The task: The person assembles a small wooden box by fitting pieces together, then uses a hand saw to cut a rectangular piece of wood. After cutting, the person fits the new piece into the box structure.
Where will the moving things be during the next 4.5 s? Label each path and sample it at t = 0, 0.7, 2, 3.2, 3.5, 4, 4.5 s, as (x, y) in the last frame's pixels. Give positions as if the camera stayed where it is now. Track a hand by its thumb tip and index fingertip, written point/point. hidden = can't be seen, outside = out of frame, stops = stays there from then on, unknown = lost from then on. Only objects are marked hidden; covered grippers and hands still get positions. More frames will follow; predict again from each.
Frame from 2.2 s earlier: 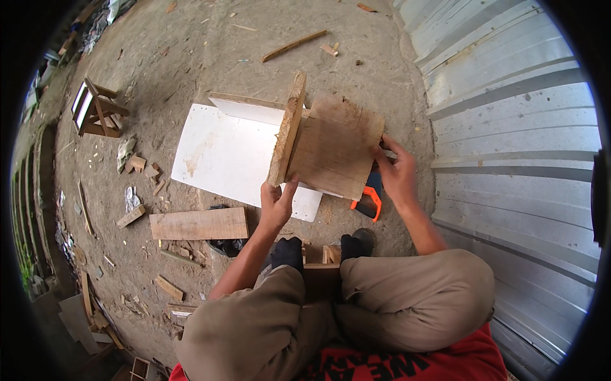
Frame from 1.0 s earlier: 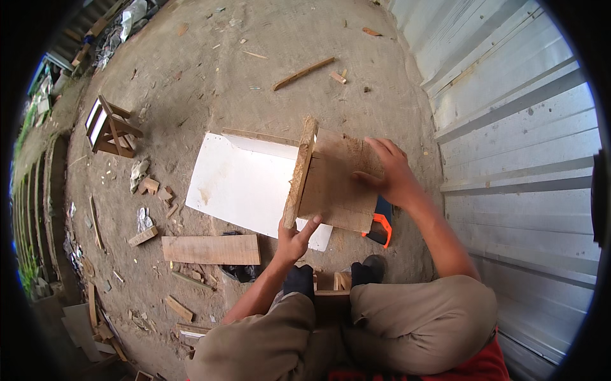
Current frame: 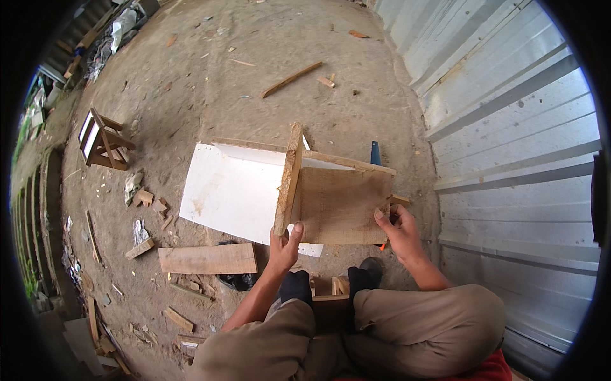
brown rectangular wooden board: (344, 206) (336, 209) (342, 198) (339, 199) (336, 201) (332, 226) (326, 243)
partly built wooden box with white panel: (288, 178) (275, 187) (291, 185) (278, 186) (274, 195) (264, 234) (263, 254)
left hand: (301, 224)/(295, 209) (311, 247)/(295, 220) (314, 238)/(298, 212) (306, 230)/(293, 215) (299, 219)/(297, 218) (279, 240)/(279, 234) (276, 249)/(275, 241)
right hand: (378, 211)/(381, 214) (367, 222)/(373, 223) (378, 207)/(376, 204) (368, 208)/(369, 199) (365, 214)/(369, 199) (359, 246)/(367, 217) (352, 263)/(364, 238)

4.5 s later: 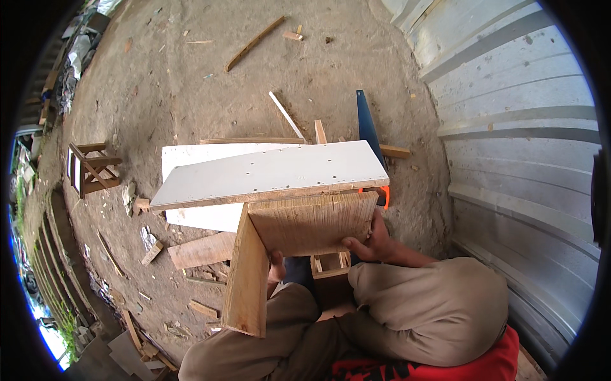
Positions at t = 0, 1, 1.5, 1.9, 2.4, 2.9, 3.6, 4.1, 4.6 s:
brown rectangular wooden board: (311, 224) (313, 225) (310, 216) (310, 186) (309, 182) (310, 180) (331, 179) (337, 176) (323, 176)
partly built wooden box with white panel: (247, 248) (250, 251) (245, 243) (230, 202) (227, 196) (232, 190) (236, 164) (237, 172) (241, 168)
left hand: (261, 238)/(262, 227) (266, 265)/(262, 251) (266, 235)/(262, 222) (266, 214)/(259, 201) (265, 212)/(257, 196) (269, 210)/(271, 207) (274, 225)/(261, 189) (284, 205)/(278, 194) (276, 205)/(271, 191)
right hand: (343, 243)/(354, 212) (344, 244)/(355, 212) (344, 233)/(348, 199) (345, 199)/(342, 178) (344, 194)/(340, 173) (348, 191)/(353, 166) (374, 183)/(380, 176) (393, 171)/(382, 162) (368, 167)/(360, 155)

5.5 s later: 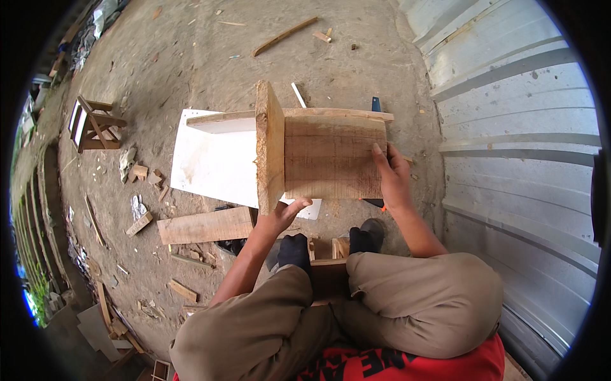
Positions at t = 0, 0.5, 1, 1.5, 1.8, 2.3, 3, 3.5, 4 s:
brown rectangular wooden board: (334, 158) (337, 151) (338, 157) (340, 176) (338, 178) (346, 173) (369, 146) (360, 144) (387, 153)
partly built wooden box with white panel: (270, 145) (272, 138) (272, 157) (276, 191) (273, 195) (293, 191) (314, 144) (302, 139) (304, 165)
left hand: (312, 202)/(294, 180) (318, 208)/(297, 163) (297, 182)/(287, 170) (298, 207)/(289, 189) (295, 207)/(283, 186) (308, 212)/(285, 177) (273, 185)/(271, 145) (255, 130)/(250, 118) (238, 118)/(243, 104)
right hand: (379, 147)/(370, 140) (381, 142)/(372, 136) (382, 153)/(377, 138) (382, 177)/(379, 154) (383, 178)/(379, 152) (382, 180)/(381, 157) (376, 166)/(378, 142) (376, 166)/(381, 142) (414, 173)/(419, 145)

